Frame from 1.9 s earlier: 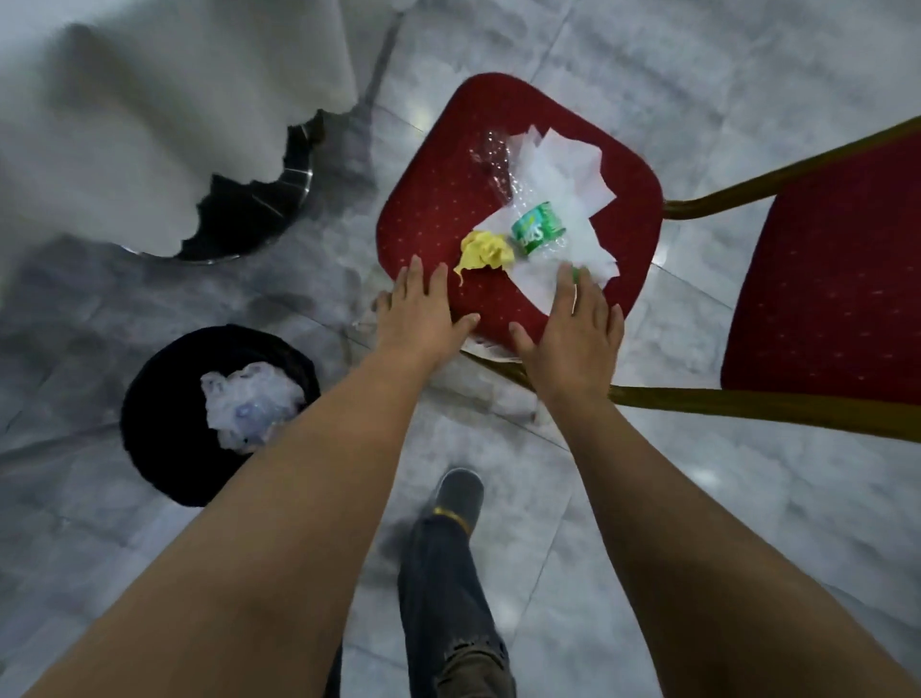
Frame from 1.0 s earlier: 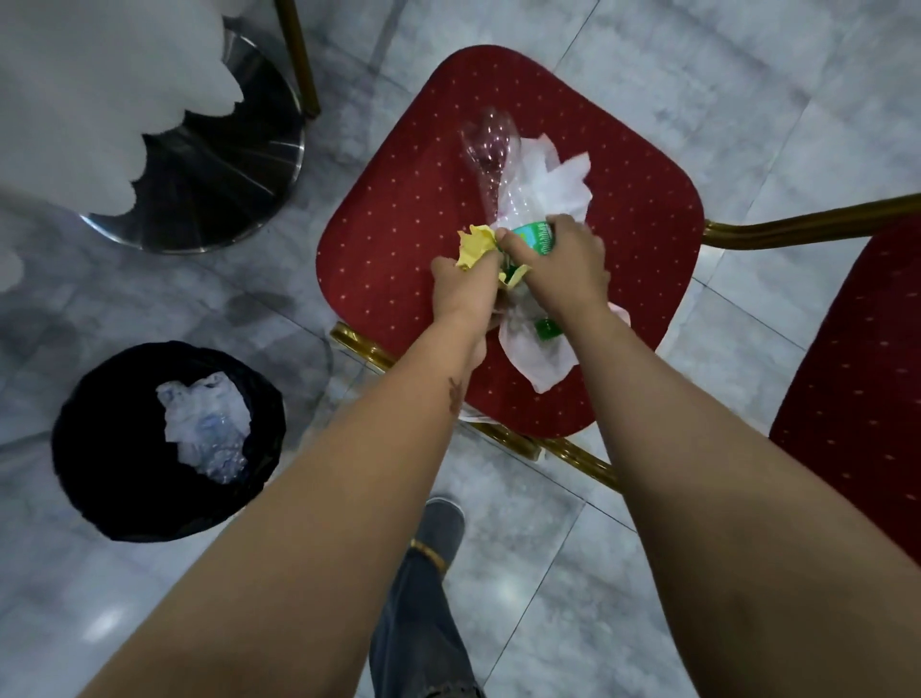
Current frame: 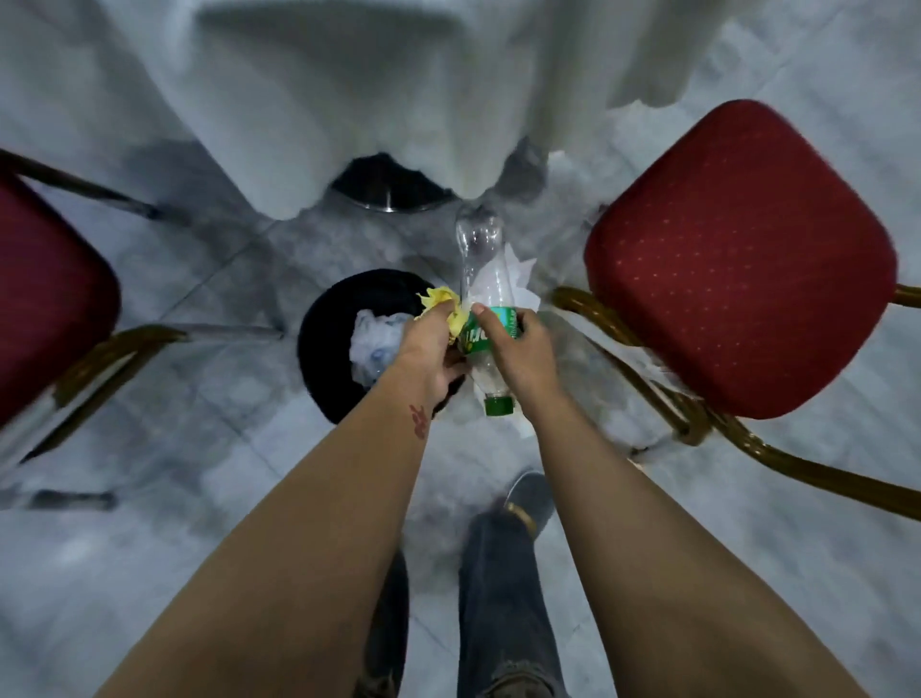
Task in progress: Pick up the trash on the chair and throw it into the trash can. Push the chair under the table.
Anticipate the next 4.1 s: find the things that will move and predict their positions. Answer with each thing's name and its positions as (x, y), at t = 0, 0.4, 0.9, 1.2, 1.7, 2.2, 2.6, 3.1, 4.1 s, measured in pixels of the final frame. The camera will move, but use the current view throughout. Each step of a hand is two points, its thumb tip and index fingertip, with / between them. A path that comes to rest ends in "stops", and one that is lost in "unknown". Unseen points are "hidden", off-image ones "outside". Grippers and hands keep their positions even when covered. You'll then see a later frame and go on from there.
crumpled yellow paper: (440, 304) (340, 340) (374, 333) (364, 338) (364, 338) (364, 338) (364, 338) (364, 338) hidden
plastic bottle with white paper: (489, 309) (372, 356) (408, 337) (403, 349) stops
left hand: (459, 302)/(465, 314) (337, 355)/(345, 358) (354, 342)/(360, 352) (334, 355)/(312, 345) (110, 522)/(65, 449) unknown
right hand: (474, 303)/(490, 316) (348, 340)/(372, 359) (392, 334)/(416, 328) (389, 366)/(418, 342) (229, 530)/(274, 429) outside unknown

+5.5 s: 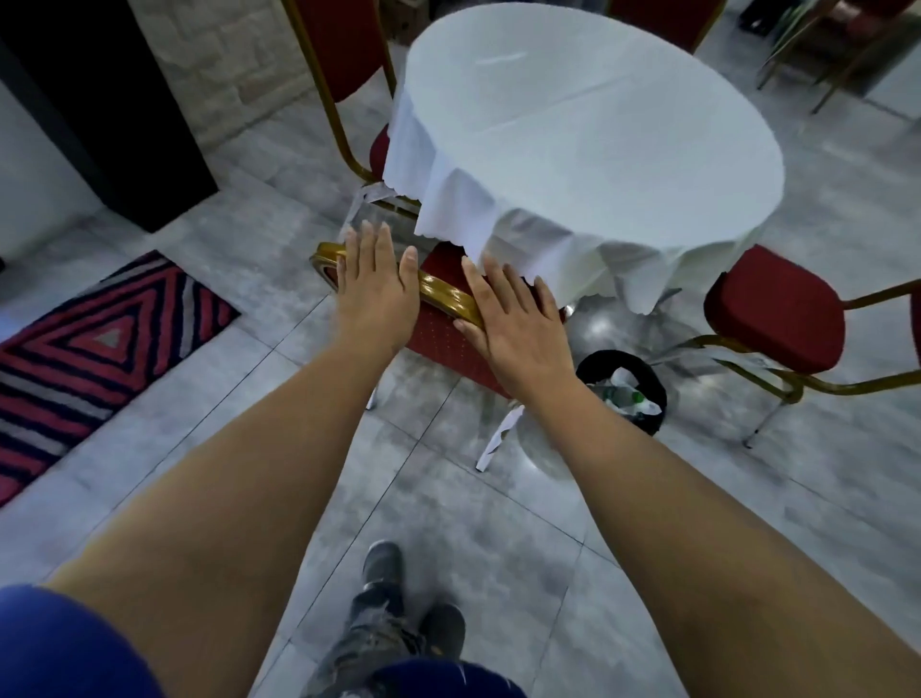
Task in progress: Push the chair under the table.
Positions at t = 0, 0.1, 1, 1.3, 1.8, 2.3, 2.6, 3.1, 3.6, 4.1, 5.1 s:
red chair with gold frame: (784, 314) (784, 314) (784, 314) (784, 314) (784, 314) (784, 314) (784, 314) (784, 314) (784, 314) (848, 311) (764, 273)
red chair with gold frame: (446, 317) (454, 307) (483, 314) (422, 313) stops
left hand: (407, 249)/(378, 223) (421, 232)/(391, 207) (489, 218)/(471, 179) (614, 280)/(599, 245) (879, 369)/(853, 338) outside outside outside outside outside outside
right hand: (462, 315)/(474, 261) (472, 296)/(487, 243) (523, 282)/(550, 250) (657, 337)/(691, 322) outside outside outside outside outside outside outside

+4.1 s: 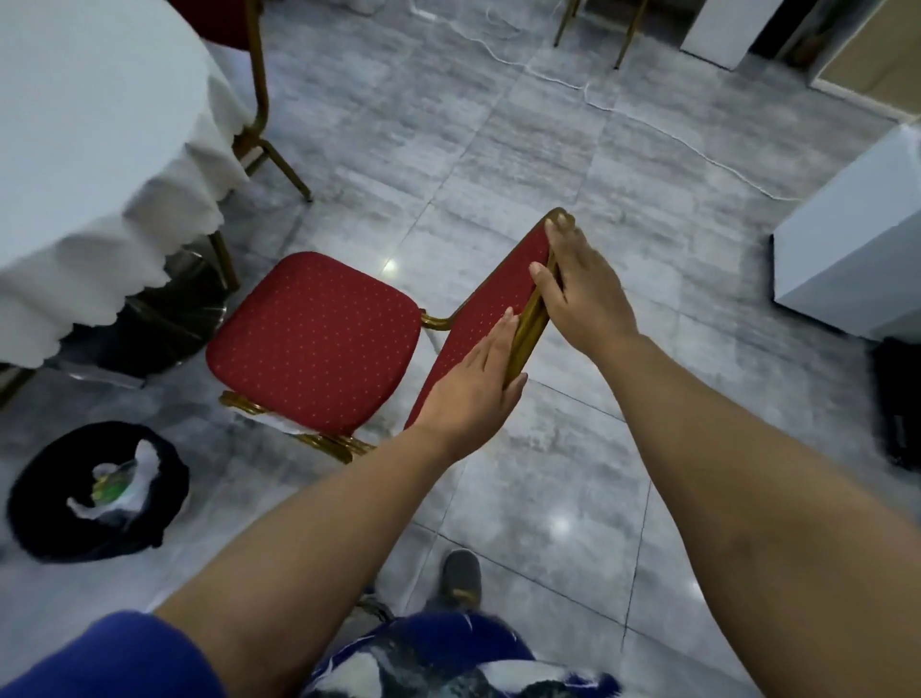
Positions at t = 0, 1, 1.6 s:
red chair with gold frame: (353, 350) (280, 303) (227, 289)
left hand: (530, 370)/(518, 309) (369, 275)/(353, 222) (262, 220)/(242, 173)
right hand: (534, 261)/(550, 221) (374, 177)/(372, 146) (268, 127)/(270, 102)

